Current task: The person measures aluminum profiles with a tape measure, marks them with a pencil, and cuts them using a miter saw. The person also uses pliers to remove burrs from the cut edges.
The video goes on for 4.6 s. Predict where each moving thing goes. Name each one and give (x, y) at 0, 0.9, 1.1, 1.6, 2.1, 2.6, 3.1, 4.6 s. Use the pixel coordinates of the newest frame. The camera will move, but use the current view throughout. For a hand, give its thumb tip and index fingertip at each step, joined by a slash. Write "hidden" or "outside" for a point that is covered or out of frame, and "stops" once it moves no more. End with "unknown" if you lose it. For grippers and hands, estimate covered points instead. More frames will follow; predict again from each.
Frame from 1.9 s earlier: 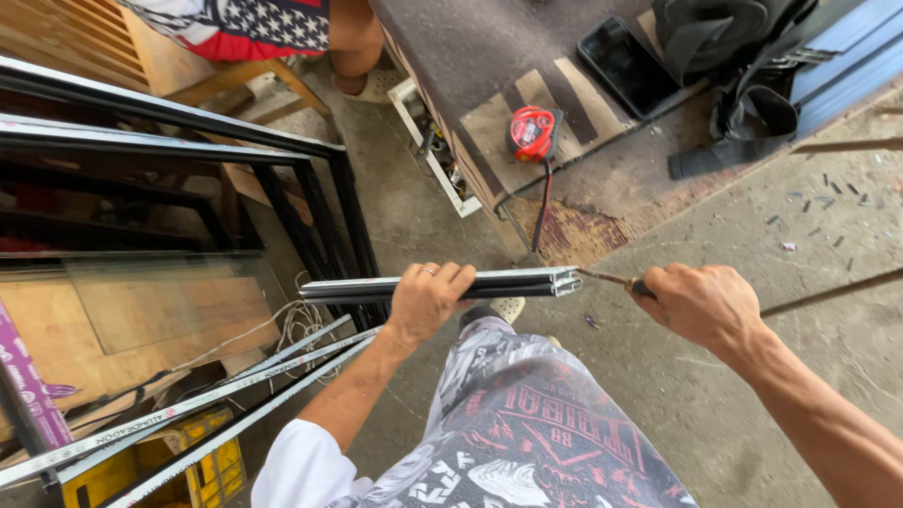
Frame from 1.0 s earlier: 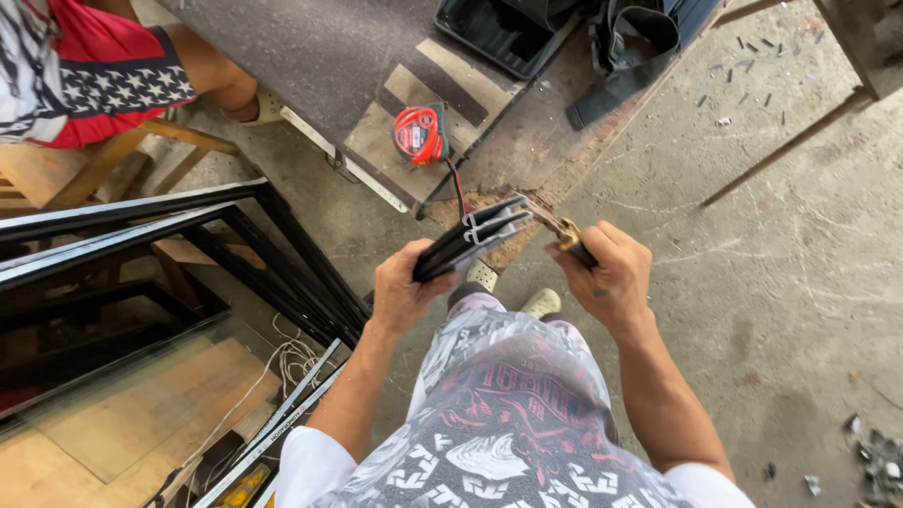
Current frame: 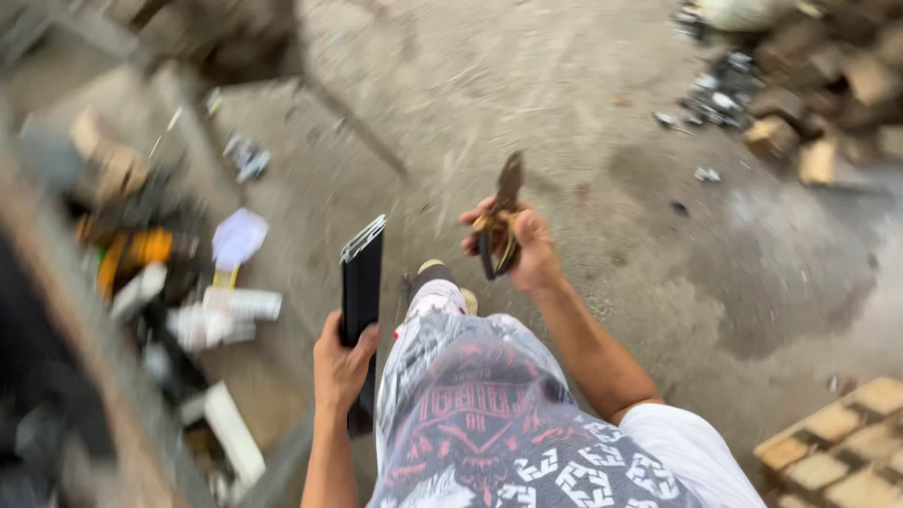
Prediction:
black aluminum profile: (358, 322) outside outside outside outside outside outside outside
black aluminum profile: (367, 325) outside outside outside outside outside outside outside
pliers with black and yellow handles: (501, 219) (755, 123) (901, 32) outside outside outside stops
left hand: (374, 326)/(357, 318) outside outside outside outside outside outside outside
right hand: (528, 222)/(485, 209) (747, 100)/(762, 111) (890, 9)/outside outside outside outside outside outside

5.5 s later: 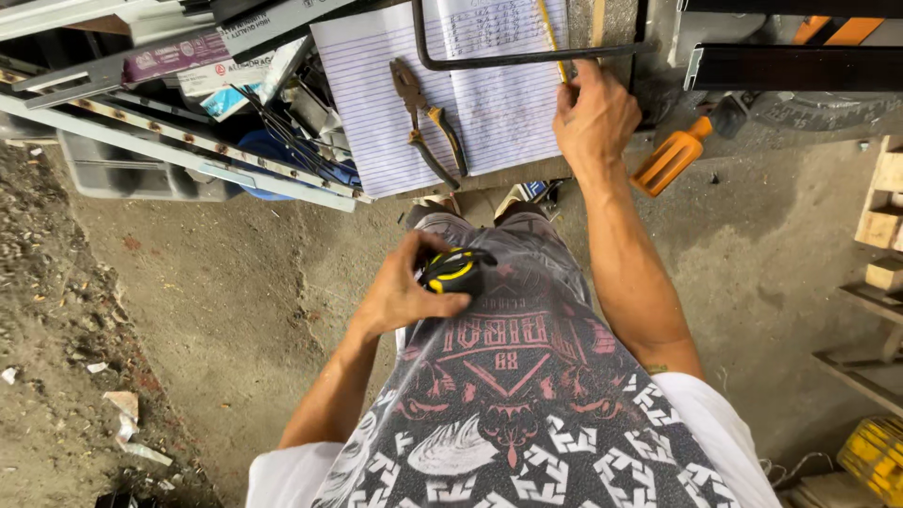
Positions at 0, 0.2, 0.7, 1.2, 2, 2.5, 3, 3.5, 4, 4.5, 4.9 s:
yellow and black tape measure: (454, 272) (440, 294) (525, 274) (554, 244) (584, 263) (586, 256) (527, 226) (552, 199) (601, 177) (630, 134) (628, 121)
yellow pencil: (552, 40) (575, 87) (584, 230) (683, 205) (829, 261) (857, 276) (881, 288) (902, 299) (880, 177) outside outside
left hand: (464, 301)/(451, 244) (441, 324)/(449, 279) (526, 275)/(536, 244) (572, 272)/(551, 209) (593, 297)/(594, 254) (599, 274)/(589, 263) (539, 243)/(528, 240) (554, 211)/(558, 213) (598, 150)/(589, 149) (624, 98)/(616, 93) (632, 81)/(611, 90)
right hand: (562, 87)/(573, 62) (584, 132)/(590, 102) (559, 263)/(554, 239) (627, 239)/(626, 222) (739, 285)/(764, 275) unknown

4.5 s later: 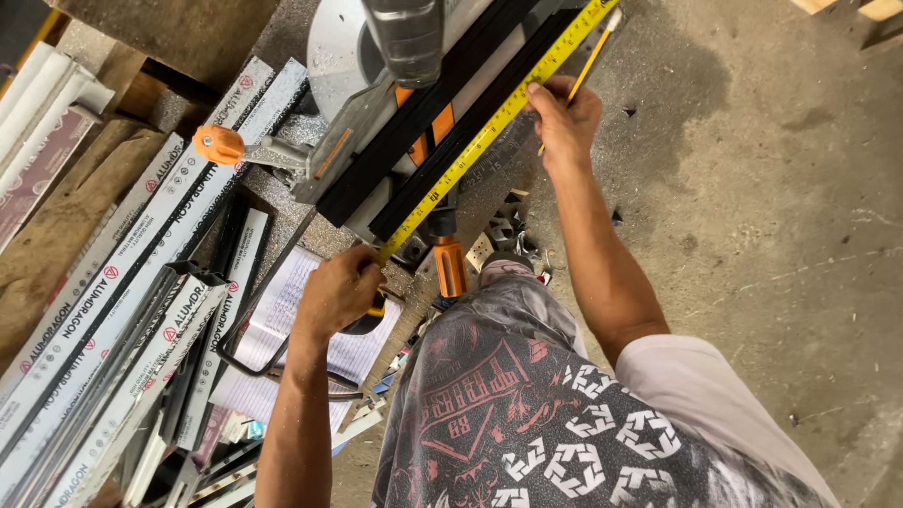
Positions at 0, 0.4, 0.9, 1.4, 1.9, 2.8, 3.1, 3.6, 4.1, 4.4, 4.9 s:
yellow and black tape measure: (364, 310) (355, 305) (351, 302) (353, 303) (379, 298) (387, 292) (390, 291) (389, 291) (388, 292) (382, 294) (328, 280)
yellow pencil: (584, 73) (560, 65) (550, 69) (550, 83) (569, 150) (477, 206) (476, 205) (474, 202) (474, 199) (474, 201) (476, 194)
left hand: (378, 265)/(381, 257) (373, 253)/(377, 259) (371, 250)/(374, 256) (368, 254)/(374, 250) (385, 251)/(389, 241) (381, 248)/(386, 230) (382, 245)/(385, 230) (382, 245)/(385, 230) (380, 247)/(384, 231) (378, 248)/(381, 239) (339, 230)/(341, 227)
right hand: (531, 85)/(535, 86) (520, 85)/(525, 92) (520, 88)/(524, 95) (517, 89)/(525, 102) (599, 132)/(528, 153) (427, 228)/(422, 221) (426, 225)/(420, 220) (422, 224)/(418, 220) (425, 222)/(422, 219) (430, 224)/(424, 220) (423, 198)/(424, 193)

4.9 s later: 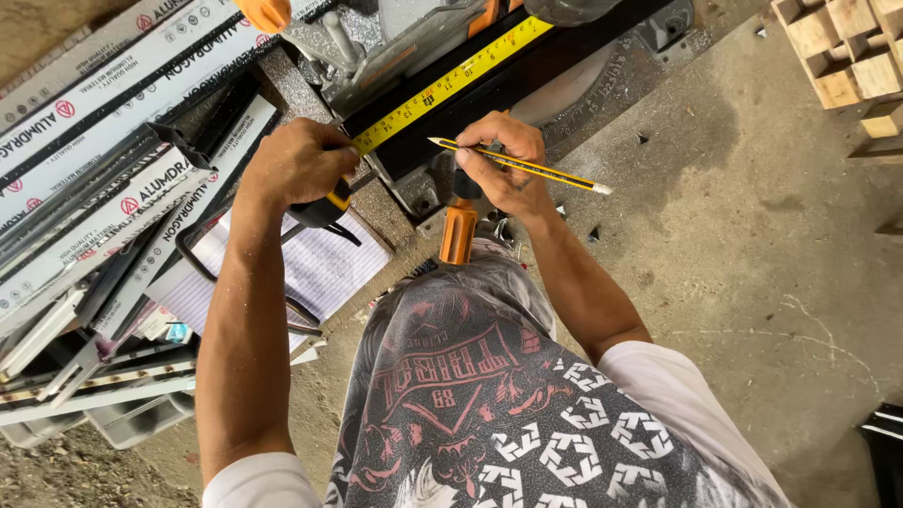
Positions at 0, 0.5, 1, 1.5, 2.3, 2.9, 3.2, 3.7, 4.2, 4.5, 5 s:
yellow and black tape measure: (322, 205) (310, 197) (312, 199) (326, 205) (338, 205) (342, 206) (344, 205) (339, 200) (382, 329) (385, 347) (313, 291)
yellow pencil: (519, 165) (518, 158) (523, 150) (442, 170) (417, 170) (417, 164) (418, 163) (439, 152) (606, 186) (492, 259) (322, 272)
left hand: (351, 153)/(353, 150) (343, 150)/(344, 149) (342, 149)/(344, 149) (358, 150)/(365, 136) (362, 150)/(371, 133) (366, 149)/(373, 133) (367, 146)/(374, 132) (360, 142)/(368, 128) (430, 261)/(435, 267) (436, 351)/(422, 303) (363, 293)/(329, 248)
right hand: (461, 151)/(464, 145) (456, 142)/(463, 139) (463, 134)/(468, 128) (427, 148)/(426, 139) (413, 147)/(408, 139) (413, 144)/(408, 137) (413, 143)/(406, 138) (432, 127)/(428, 117) (620, 153)/(582, 130) (507, 229)/(491, 246) (392, 271)/(393, 229)

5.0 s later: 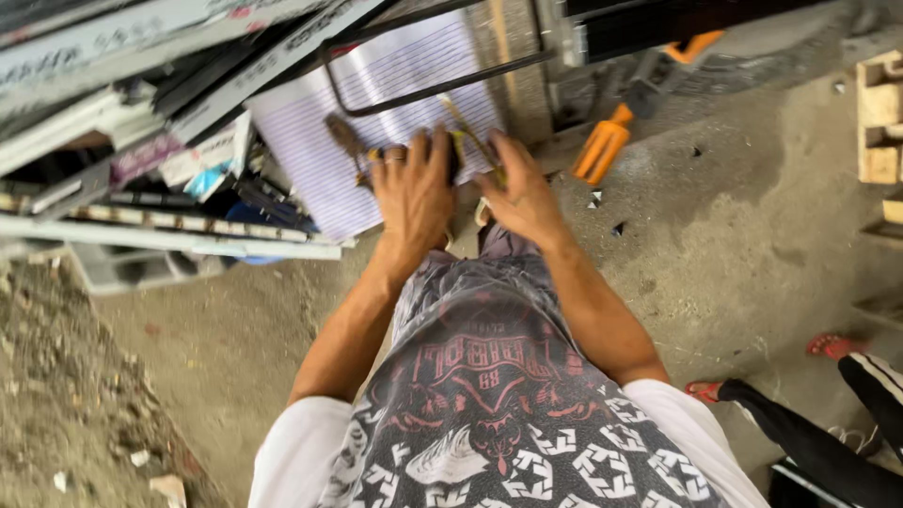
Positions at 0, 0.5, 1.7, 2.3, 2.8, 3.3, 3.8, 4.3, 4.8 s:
black aluminum profile: (628, 4) outside (704, 80) (576, 114) outside outside outside (576, 13) (577, 10)
black aluminum profile: (705, 18) outside outside outside outside outside hidden hidden hidden
yellow pencil: (470, 134) (487, 125) stops
left hand: (450, 189)/(439, 127) (604, 16)/outside (609, 212)/(604, 141) (550, 136)/(540, 90) (549, 14)/outside (571, 16)/outside (594, 26)/(518, 20) (612, 32)/(537, 39) (613, 26)/(540, 39)
right hand: (481, 179)/(498, 134) (608, 71)/(611, 49) (873, 100)/(828, 99) (614, 154)/(629, 108) (637, 142)/(645, 120) outside outside outside outside

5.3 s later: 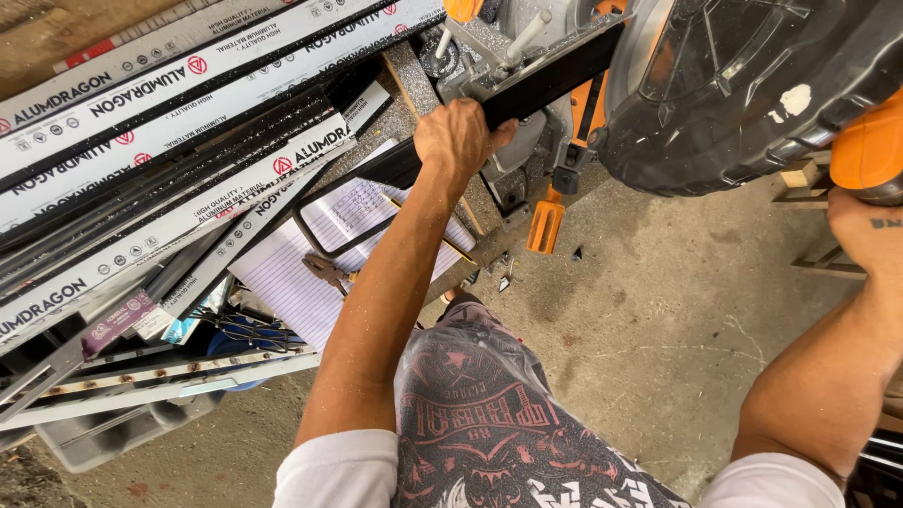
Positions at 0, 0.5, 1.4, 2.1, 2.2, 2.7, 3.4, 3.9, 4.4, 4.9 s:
miter saw head with orange handle: (745, 93) (739, 97) (741, 92) (739, 94) (740, 94) (734, 96) (730, 97) (727, 99) (714, 96) (706, 88)
right hand: (833, 187)/(847, 172) (820, 165)/(836, 149) (827, 192)/(842, 177) (823, 191)/(841, 174) (822, 192)/(840, 175) (820, 192)/(853, 164) (816, 193)/(843, 164) (809, 191)/(837, 163) (798, 202)/(809, 178) (792, 186)/(787, 166)

